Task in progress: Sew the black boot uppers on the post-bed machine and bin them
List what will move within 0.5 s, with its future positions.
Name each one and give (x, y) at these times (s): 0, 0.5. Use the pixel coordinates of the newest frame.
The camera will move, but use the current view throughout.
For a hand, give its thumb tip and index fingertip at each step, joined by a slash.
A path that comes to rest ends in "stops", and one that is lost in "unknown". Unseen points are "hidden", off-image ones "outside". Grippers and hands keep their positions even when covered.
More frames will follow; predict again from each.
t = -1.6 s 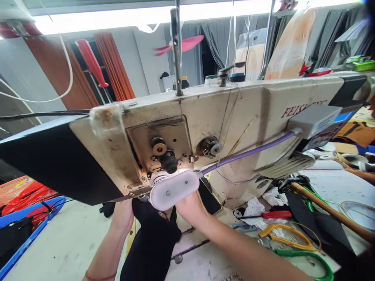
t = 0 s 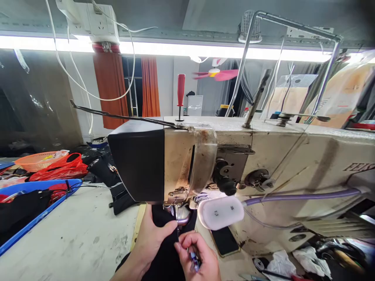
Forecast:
small metal thread snips: (194, 258) (193, 250)
right hand: (177, 241)/(182, 250) (181, 238)/(183, 241)

